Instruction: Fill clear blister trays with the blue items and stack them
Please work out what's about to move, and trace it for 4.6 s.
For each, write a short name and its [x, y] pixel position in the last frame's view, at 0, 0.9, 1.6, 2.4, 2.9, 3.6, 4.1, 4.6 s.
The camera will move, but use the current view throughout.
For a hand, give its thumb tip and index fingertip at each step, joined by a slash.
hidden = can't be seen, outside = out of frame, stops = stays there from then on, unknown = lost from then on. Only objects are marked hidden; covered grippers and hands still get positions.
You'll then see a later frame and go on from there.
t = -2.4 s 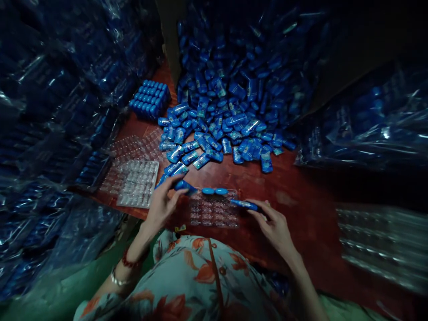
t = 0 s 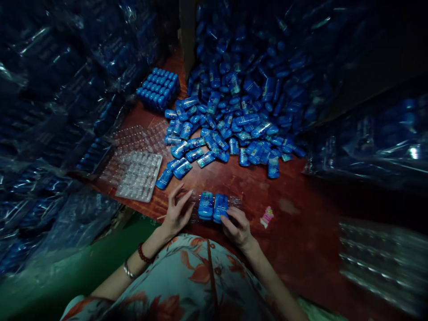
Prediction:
clear blister tray: [214, 210] [212, 211] [214, 210] [214, 210] [214, 210] [214, 202] [211, 201] [206, 196]
small blue bottle: [206, 206] [200, 193] [202, 198] [206, 190] stops
small blue bottle: [221, 209] [211, 196] [216, 197] [222, 195] stops
small blue bottle: hidden hidden hidden [204, 163] [189, 185] [210, 197] [206, 198] [204, 192]
small blue bottle: hidden hidden hidden [219, 160] [245, 208] [227, 200] [221, 199] [218, 195]
left hand: [191, 203]/[193, 191] [200, 200]/[212, 195] [201, 205]/[214, 200] [209, 164]/[208, 157] [188, 180]/[188, 169] [199, 194]/[206, 188] [198, 190]/[207, 183] [206, 152]/[206, 141]
right hand: [225, 218]/[219, 218] [226, 186]/[218, 181] [222, 189]/[215, 183] [221, 161]/[218, 151] [244, 203]/[244, 196] [230, 201]/[217, 195] [220, 195]/[213, 183] [224, 144]/[222, 138]

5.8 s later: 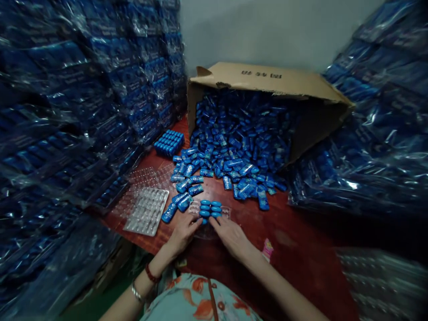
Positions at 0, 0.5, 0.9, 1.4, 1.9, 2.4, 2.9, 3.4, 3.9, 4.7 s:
clear blister tray: [209, 219] [212, 220] [210, 223] [210, 223] [212, 220] [213, 215] [213, 217] [213, 217] [215, 215] [218, 219]
small blue bottle: [204, 221] [206, 220] [210, 215] stops
small blue bottle: hidden [195, 190] [195, 190] [198, 191] [205, 227] [207, 223] [209, 219] stops
small blue bottle: hidden hidden hidden [231, 186] [220, 231] [219, 226] stops
small blue bottle: hidden hidden hidden hidden [185, 203] [185, 203] [187, 203] [198, 227] [204, 223] [208, 228]
small blue bottle: hidden hidden hidden hidden hidden [246, 204] [247, 204] [238, 238] [223, 235] [223, 235]
left hand: [196, 224]/[204, 218] [202, 223]/[208, 220] [195, 207]/[200, 202] [194, 194]/[195, 189] [199, 229]/[205, 224] [207, 229]/[215, 226] [188, 203]/[186, 198] [195, 228]/[194, 222] [193, 232]/[204, 225] [200, 238]/[209, 235]
right hand: [218, 226]/[209, 222] [220, 226]/[213, 220] [227, 202]/[224, 199] [230, 186]/[231, 180] [225, 235]/[217, 228] [223, 228]/[213, 221] [244, 204]/[249, 203] [243, 245]/[240, 236] [234, 247]/[227, 235] [232, 247]/[221, 233]

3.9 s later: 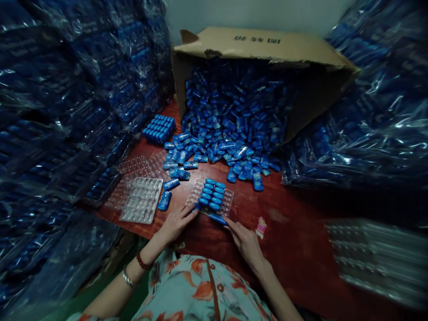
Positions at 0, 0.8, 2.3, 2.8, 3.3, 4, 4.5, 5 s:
clear blister tray: [210, 200] [212, 203] [206, 219] stops
small blue bottle: [200, 209] [204, 213] [196, 228] stops
small blue bottle: [218, 218] [216, 219] [209, 232] stops
small blue bottle: hidden [172, 185] [188, 177] [193, 179] [202, 183] [195, 193] [192, 195] [192, 195]
small blue bottle: hidden [233, 176] [229, 176] [232, 176] [251, 192] [238, 198] [227, 202] [227, 202]
small blue bottle: hidden hidden hidden hidden hidden [191, 166] [192, 165] [172, 204]
small blue bottle: hidden hidden hidden hidden hidden [237, 168] [235, 170] [243, 214]
left hand: [189, 217]/[200, 211] [196, 222]/[206, 219] [188, 180]/[187, 174] [189, 183]/[191, 178] [198, 184]/[205, 182] [192, 196]/[199, 196] [189, 167]/[195, 162] [172, 203]/[174, 200]
right hand: [230, 228]/[223, 217] [228, 228]/[216, 216] [230, 181]/[231, 172] [233, 183]/[234, 173] [251, 193]/[254, 187] [232, 199]/[220, 195] [240, 174]/[230, 169] [250, 216]/[248, 211]

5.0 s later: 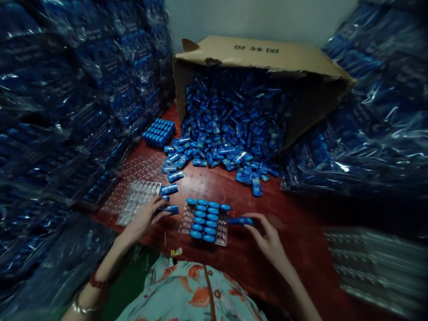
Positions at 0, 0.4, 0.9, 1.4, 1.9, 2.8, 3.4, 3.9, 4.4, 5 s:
small blue bottle: [170, 210] [188, 207] [189, 205] stops
small blue bottle: [241, 221] [225, 217] stops
small blue bottle: hidden hidden [200, 163] [200, 163] [201, 164] [185, 209] [191, 204] stops
small blue bottle: hidden hidden hidden hidden [248, 190] [218, 225] [222, 221] stops
small blue bottle: hidden hidden hidden hidden hidden [168, 191] [168, 191] [174, 191] [177, 213] [189, 206]
small blue bottle: hidden hidden hidden hidden hidden [236, 182] [236, 182] [242, 186] [231, 232] [222, 219]
left hand: [170, 208]/[172, 205] [183, 210]/[189, 204] [190, 209]/[192, 211] [187, 200]/[196, 190] [198, 166]/[202, 165] [180, 211]/[188, 206] [177, 202]/[183, 192] [177, 188]/[179, 184] [177, 216]/[176, 212] [189, 217]/[192, 218]
right hand: [249, 223]/[247, 217] [233, 222]/[220, 216] [232, 219]/[219, 207] [246, 190]/[245, 180] [248, 192]/[246, 187] [226, 224]/[213, 220] [242, 207]/[237, 200] [242, 190]/[242, 183] [234, 237]/[232, 227] [227, 223]/[216, 222]

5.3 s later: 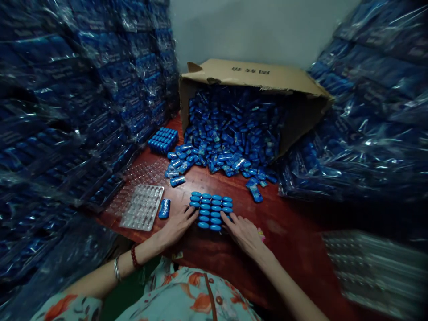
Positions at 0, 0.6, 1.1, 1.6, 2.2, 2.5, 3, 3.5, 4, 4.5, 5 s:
small blue bottle: [256, 194] [256, 194] [235, 191] [242, 219] [233, 229] [233, 227] [248, 236] [243, 241] [229, 230] [227, 223] [228, 222]
small blue bottle: [165, 209] [167, 204] [165, 206] [165, 206] [165, 206] [165, 206] [165, 206] [174, 203] [184, 224] [194, 215] [194, 212]
left hand: [189, 220]/[201, 214] [169, 206]/[165, 197] [185, 207]/[191, 200] [193, 212]/[200, 213] [194, 217]/[198, 218] [189, 218]/[200, 205] [164, 214]/[161, 205] [174, 210]/[176, 198] [177, 228]/[181, 222] [193, 224]/[199, 224] [175, 186]/[174, 180]
right hand: [227, 224]/[220, 213] [254, 204]/[255, 199] [235, 192]/[242, 190] [248, 225]/[247, 222] [234, 235]/[233, 229] [233, 234]/[233, 228] [251, 237]/[254, 232] [244, 247]/[245, 237] [233, 233]/[228, 225] [236, 228]/[230, 226] [255, 188]/[259, 188]

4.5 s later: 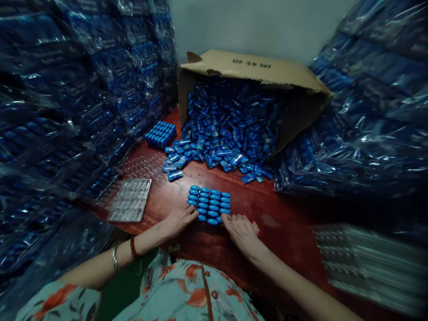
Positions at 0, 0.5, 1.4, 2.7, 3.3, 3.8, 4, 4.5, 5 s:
small blue bottle: [175, 176] [175, 176] [179, 178] [182, 219] [182, 221] [184, 225] [187, 228] [190, 231] [187, 211]
small blue bottle: [248, 178] [248, 178] [241, 235] [226, 225] [221, 231] [219, 226] [220, 225] stops
left hand: [191, 218]/[197, 218] [173, 180]/[172, 174] [180, 181]/[175, 177] [183, 223]/[180, 211] [177, 215]/[179, 214] [181, 230]/[184, 221] [184, 227]/[180, 215] [187, 232]/[185, 230] [182, 215]/[189, 209]
right hand: [232, 222]/[227, 220] [252, 183]/[256, 183] [239, 233]/[243, 224] [228, 226]/[230, 221] [227, 229]/[226, 221] [230, 231]/[225, 220] [231, 231]/[225, 218] [232, 231]/[220, 222] [235, 227]/[222, 221]

